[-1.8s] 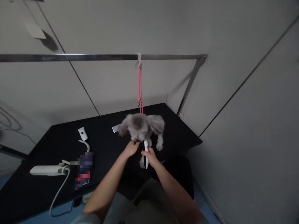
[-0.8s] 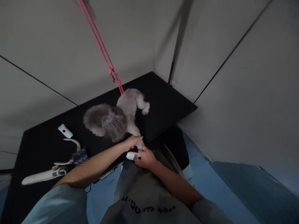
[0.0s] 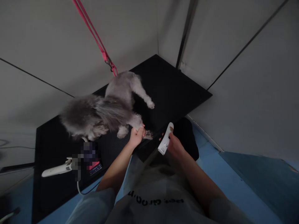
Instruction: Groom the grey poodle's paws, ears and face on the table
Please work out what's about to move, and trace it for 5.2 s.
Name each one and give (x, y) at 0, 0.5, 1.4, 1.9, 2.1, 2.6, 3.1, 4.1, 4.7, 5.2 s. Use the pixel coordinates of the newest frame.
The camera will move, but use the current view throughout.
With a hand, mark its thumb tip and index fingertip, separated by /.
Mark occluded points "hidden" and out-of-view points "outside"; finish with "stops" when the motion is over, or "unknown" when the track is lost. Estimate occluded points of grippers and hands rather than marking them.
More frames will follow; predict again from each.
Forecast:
white and black hair clipper: (166, 138) (166, 121) (152, 118) (148, 117) (155, 116) (162, 123) (158, 125) (162, 117) (164, 123) (165, 125)
grey poodle: (108, 109) (105, 109) (103, 112) (103, 112) (102, 110) (104, 113) (103, 112) (103, 112) (105, 112) (105, 111)
left hand: (145, 125)/(144, 126) (143, 126)/(144, 128) (139, 126)/(141, 136) (140, 124)/(140, 134) (141, 122)/(142, 128) (142, 124)/(143, 126) stops
right hand: (168, 130)/(164, 133) (167, 114)/(163, 121) (144, 123)/(147, 118) (142, 124)/(143, 119) (146, 123)/(148, 116) (157, 131)/(156, 122) (153, 136)/(151, 127) (152, 121)/(152, 122) (153, 125)/(156, 123) (158, 126)/(161, 122)

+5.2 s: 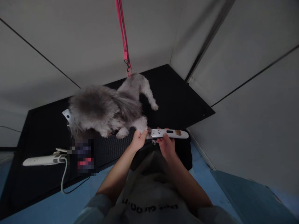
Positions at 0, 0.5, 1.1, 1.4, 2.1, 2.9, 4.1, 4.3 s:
white and black hair clipper: (170, 134) (167, 126) (163, 131) (168, 128) (156, 130) (162, 130) (162, 132) (158, 135)
left hand: (147, 128)/(148, 131) (146, 127)/(147, 134) (146, 126)/(146, 134) (145, 127)/(147, 133) (146, 128)/(145, 132) (144, 127)/(144, 133) (139, 126)/(140, 126) (138, 126)/(139, 127)
right hand: (163, 133)/(165, 130) (157, 131)/(159, 126) (160, 131)/(159, 129) (163, 131)/(164, 129) (147, 137)/(147, 131) (154, 137)/(156, 128) (159, 135)/(161, 128) (156, 138)/(159, 130)

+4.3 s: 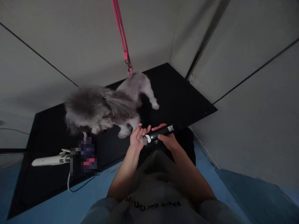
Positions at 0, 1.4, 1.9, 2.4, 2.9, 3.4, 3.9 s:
white and black hair clipper: (160, 133) (157, 128) (157, 130) (156, 128) (156, 129) (163, 132) (161, 132)
right hand: (158, 136)/(160, 128) (153, 126)/(155, 130) (152, 131)/(154, 133) (150, 127)/(152, 130) (151, 129)/(154, 131) (155, 133)/(159, 127) (151, 138)/(153, 130)

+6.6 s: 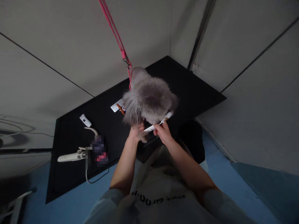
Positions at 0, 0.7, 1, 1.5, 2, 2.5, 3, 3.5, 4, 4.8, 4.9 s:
white and black hair clipper: (158, 123) (161, 126) (161, 124) (163, 125) (166, 130) (173, 131) (171, 132) (173, 130) (176, 138) (177, 136) (179, 140)
grey poodle: hidden (150, 94) (145, 96) (153, 95) (154, 93) (156, 92) (158, 93) (155, 93) (155, 93) stops
right hand: (152, 123)/(156, 124) (152, 129)/(155, 127) (153, 126)/(158, 126) (156, 128)/(160, 128) (158, 133)/(159, 129) (163, 132)/(168, 127) (160, 132)/(163, 129) (167, 133)/(168, 131) (172, 135)/(171, 133) (173, 133)/(173, 135) (172, 135)/(174, 135)

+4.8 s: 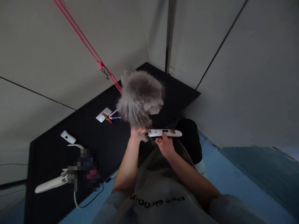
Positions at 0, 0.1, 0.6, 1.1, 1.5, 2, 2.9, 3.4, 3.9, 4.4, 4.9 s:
white and black hair clipper: (165, 133) (167, 137) (166, 139) (164, 139) (157, 143) (163, 139) (167, 134) (166, 132) (163, 124) (155, 119) (152, 125)
right hand: (161, 131)/(162, 133) (160, 133)/(163, 133) (157, 137)/(161, 134) (155, 143)/(159, 135) (152, 149)/(152, 139) (153, 142)/(157, 136) (158, 138)/(161, 132) (158, 136)/(161, 129) (157, 123)/(158, 123) (148, 119)/(151, 124) (146, 129)/(145, 124)

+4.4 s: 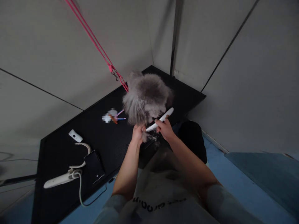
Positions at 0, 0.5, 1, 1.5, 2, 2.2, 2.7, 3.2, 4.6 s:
white and black hair clipper: (160, 120) (158, 126) (162, 127) (159, 131) (162, 123) (160, 127) (161, 126) (160, 127) (164, 131)
grey poodle: (146, 98) (147, 98) (146, 97) (143, 98) (142, 97) (139, 98) (138, 101) stops
right hand: (153, 120)/(156, 125) (151, 130)/(151, 125) (152, 133)/(156, 125) (153, 134)/(155, 128) (154, 124)/(155, 128) (153, 127)/(156, 129) (155, 125)/(159, 128) (153, 128)/(157, 129) (156, 134)/(160, 127)

